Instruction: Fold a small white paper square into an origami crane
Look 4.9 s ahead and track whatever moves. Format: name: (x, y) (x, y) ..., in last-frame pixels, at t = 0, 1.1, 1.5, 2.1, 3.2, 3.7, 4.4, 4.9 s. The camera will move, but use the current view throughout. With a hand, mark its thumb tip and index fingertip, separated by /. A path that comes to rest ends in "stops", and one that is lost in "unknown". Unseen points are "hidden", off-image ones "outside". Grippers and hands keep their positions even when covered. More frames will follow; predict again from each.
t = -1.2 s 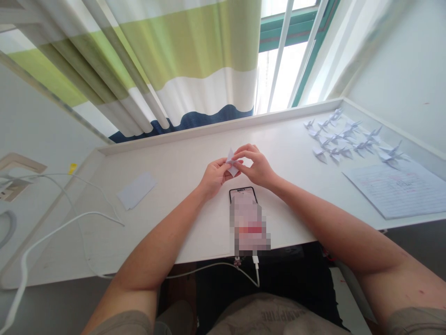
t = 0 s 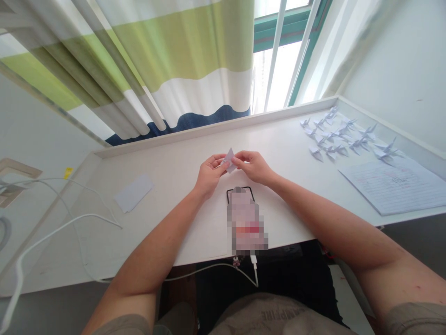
small white folded origami paper: (230, 161) (228, 162) (227, 164) (228, 165) (227, 163) (230, 161) (224, 168) (228, 166)
left hand: (233, 161)/(228, 158) (233, 161)/(231, 163) (235, 163)/(233, 164) (237, 167)/(231, 167) (229, 163)/(228, 167) (233, 162)/(232, 163) (228, 163)/(230, 166) (231, 171)/(234, 165)
right hand: (229, 159)/(231, 165) (231, 160)/(232, 166) (230, 161)/(238, 168) (229, 163)/(230, 166) (230, 167)/(230, 162) (230, 161)/(237, 163) (230, 174)/(224, 177) (232, 169)/(232, 176)

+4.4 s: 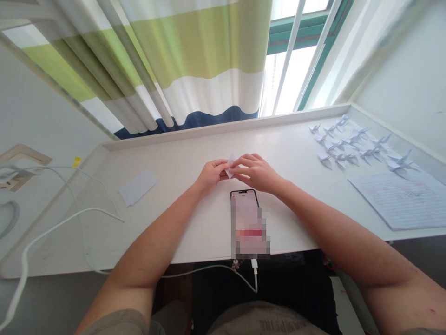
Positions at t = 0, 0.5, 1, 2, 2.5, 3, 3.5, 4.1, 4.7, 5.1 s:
small white folded origami paper: (230, 168) (234, 167) (235, 168) (235, 166) (236, 164) (238, 165) (237, 167) (239, 166) (242, 169) (241, 171)
left hand: (234, 163)/(235, 166) (237, 172)/(240, 166) (239, 175)/(241, 169) (238, 181)/(241, 166) (242, 169)/(239, 168) (242, 165)/(236, 168) (237, 165)/(235, 167) (238, 160)/(236, 169) (243, 166)/(238, 170) (241, 164)/(238, 165)
right hand: (235, 175)/(229, 177) (238, 170)/(237, 177) (239, 171)/(238, 175) (239, 171)/(239, 174) (242, 160)/(242, 163) (236, 165)/(239, 154) (237, 166)/(237, 167) (235, 164)/(241, 168) (237, 160)/(238, 165) (235, 162)/(234, 163)

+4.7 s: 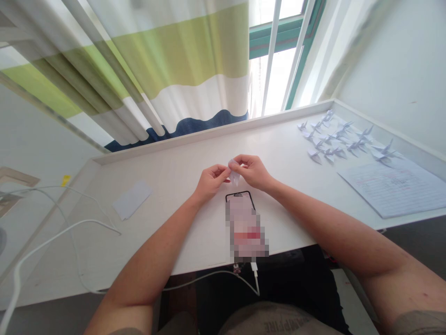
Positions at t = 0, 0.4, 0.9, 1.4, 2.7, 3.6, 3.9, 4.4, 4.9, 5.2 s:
small white folded origami paper: (234, 172) (234, 174) (235, 174) (231, 175) (232, 170) (234, 167) (236, 164) (234, 167) (236, 167) (232, 162)

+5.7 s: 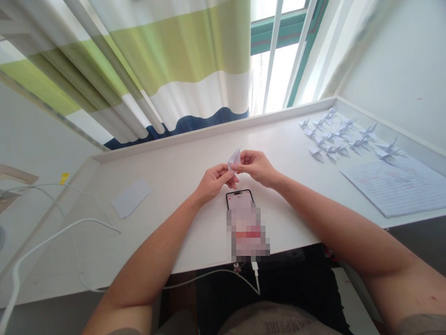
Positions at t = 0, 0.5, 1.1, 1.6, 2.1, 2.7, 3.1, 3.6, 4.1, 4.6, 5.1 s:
small white folded origami paper: (233, 161) (229, 158) (229, 158) (229, 161) (232, 164) (239, 167) (237, 170) (233, 169) (231, 172) (231, 170) (229, 169)
left hand: (238, 172)/(237, 174) (235, 166)/(234, 170) (235, 167)/(235, 174) (239, 175)/(238, 172) (238, 176)/(237, 179) (242, 176)/(234, 187) (239, 176)/(231, 184) (239, 172)/(230, 176) (237, 168)/(233, 174) (236, 168)/(230, 176) (229, 165)/(225, 172)
right hand: (229, 170)/(235, 165) (229, 162)/(231, 167) (229, 167)/(236, 169) (231, 163)/(234, 169) (233, 160)/(231, 172) (230, 160)/(224, 177) (231, 158)/(238, 176) (236, 151)/(237, 162) (230, 165)/(232, 173) stops

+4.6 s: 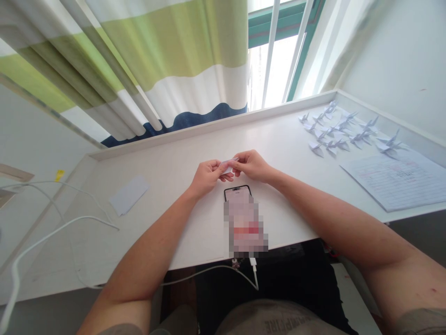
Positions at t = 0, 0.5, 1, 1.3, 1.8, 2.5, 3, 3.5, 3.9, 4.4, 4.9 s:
left hand: (233, 163)/(228, 171) (227, 161)/(223, 168) (226, 157)/(224, 165) (233, 163)/(229, 172) (235, 166)/(230, 173) (234, 165)/(227, 172) (236, 167)/(234, 171) (239, 167)/(237, 168) (233, 162)/(230, 163) (232, 163)/(229, 164) (236, 164)/(234, 168)
right hand: (225, 163)/(231, 170) (226, 161)/(230, 167) (226, 160)/(230, 162) (225, 163)/(229, 165) (232, 158)/(232, 166) (229, 157)/(225, 163) (232, 157)/(229, 164) (229, 151)/(229, 159) (237, 151)/(232, 144) (241, 160)/(229, 148) (227, 158)/(233, 166)

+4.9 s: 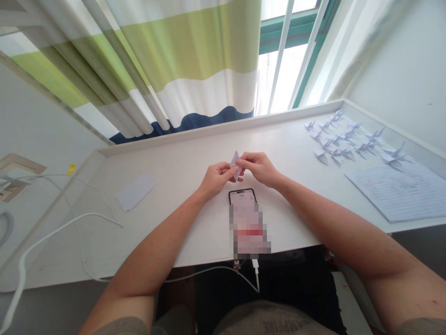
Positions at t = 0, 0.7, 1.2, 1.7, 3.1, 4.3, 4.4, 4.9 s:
left hand: (243, 168)/(240, 171) (236, 162)/(226, 164) (235, 163)/(231, 161) (242, 169)/(235, 164) (233, 161)/(234, 161) (237, 164)/(234, 160) (239, 164)/(236, 164) (233, 161)/(229, 165)
right hand: (234, 161)/(239, 169) (232, 163)/(237, 163) (233, 164)/(238, 166) (234, 160)/(238, 164) (232, 164)/(234, 163) (234, 163)/(237, 164) (234, 162)/(237, 165) (233, 171)/(229, 168)

